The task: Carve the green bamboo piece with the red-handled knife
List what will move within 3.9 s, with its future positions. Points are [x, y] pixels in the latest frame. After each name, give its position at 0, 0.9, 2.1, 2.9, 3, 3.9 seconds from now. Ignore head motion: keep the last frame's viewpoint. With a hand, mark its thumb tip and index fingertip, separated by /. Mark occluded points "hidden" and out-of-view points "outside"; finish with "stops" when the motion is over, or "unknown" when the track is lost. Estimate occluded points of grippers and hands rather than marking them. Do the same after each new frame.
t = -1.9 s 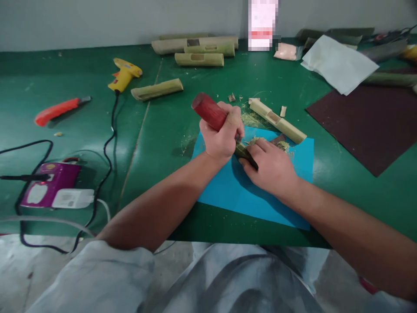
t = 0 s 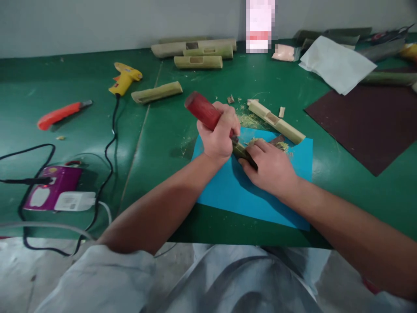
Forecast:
red-handled carving knife: [211, 119] [210, 119] [220, 126] [214, 118] stops
left hand: [237, 104]/[231, 129] [234, 106]/[229, 132] [244, 115]/[237, 135] [238, 106]/[233, 127] stops

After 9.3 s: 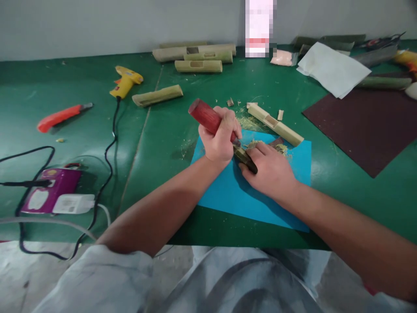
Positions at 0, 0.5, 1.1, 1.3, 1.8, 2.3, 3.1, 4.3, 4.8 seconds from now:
left hand: [232, 109]/[230, 133] [229, 108]/[230, 130] [240, 116]/[237, 137] [242, 116]/[236, 137] [234, 108]/[228, 131] [241, 115]/[237, 136] [232, 109]/[229, 128] [244, 115]/[240, 136] [240, 111]/[237, 133]

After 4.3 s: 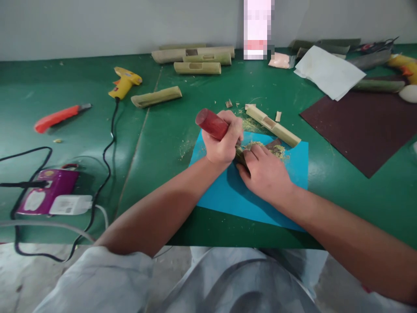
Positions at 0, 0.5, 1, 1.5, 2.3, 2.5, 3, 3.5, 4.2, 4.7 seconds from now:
left hand: [242, 116]/[238, 137] [238, 113]/[235, 134] [239, 113]/[235, 135] [239, 111]/[234, 138] [237, 112]/[235, 134] [240, 110]/[235, 137] [235, 108]/[236, 133] [241, 116]/[235, 138] [239, 113]/[236, 137] [238, 113]/[229, 140]

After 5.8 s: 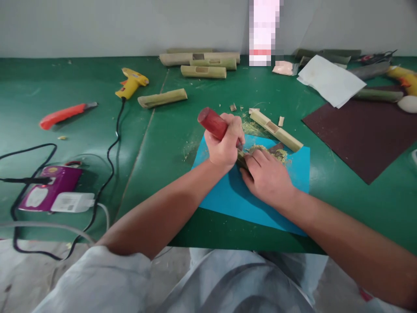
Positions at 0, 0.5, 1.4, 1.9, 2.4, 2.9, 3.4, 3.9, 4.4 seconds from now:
red-handled carving knife: [218, 129] [222, 130] [227, 139] [234, 138] [224, 128] [235, 138] [230, 133] [237, 143] [222, 131]
dark green bamboo piece: [242, 163] [245, 164] [251, 166] [251, 167] [249, 165] [253, 167] [251, 164] [253, 169] [250, 164]
left hand: [239, 117]/[236, 139] [244, 118]/[239, 139] [252, 129]/[247, 147] [258, 129]/[249, 146] [245, 117]/[242, 138] [261, 130]/[248, 149] [252, 121]/[246, 141] [263, 133]/[251, 148] [243, 116]/[240, 138]
right hand: [242, 167]/[244, 164] [243, 168]/[245, 161] [251, 170]/[256, 170] [249, 168]/[253, 168] stops

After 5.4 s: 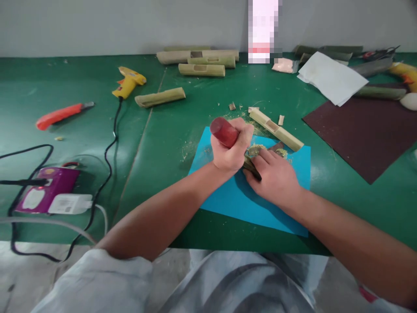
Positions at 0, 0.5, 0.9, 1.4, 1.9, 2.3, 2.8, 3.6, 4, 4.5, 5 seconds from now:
red-handled carving knife: [228, 137] [223, 129] [223, 131] [229, 137] [224, 133] [227, 133] [223, 127] [232, 130] [226, 129] [231, 133] [223, 129]
left hand: [251, 123]/[244, 145] [245, 116]/[240, 139] [246, 118]/[241, 140] [255, 127]/[243, 146] [248, 121]/[242, 141] [251, 121]/[245, 141] [243, 115]/[240, 137] [262, 121]/[247, 141] [251, 118]/[238, 143] [258, 124]/[247, 144] [242, 118]/[240, 141]

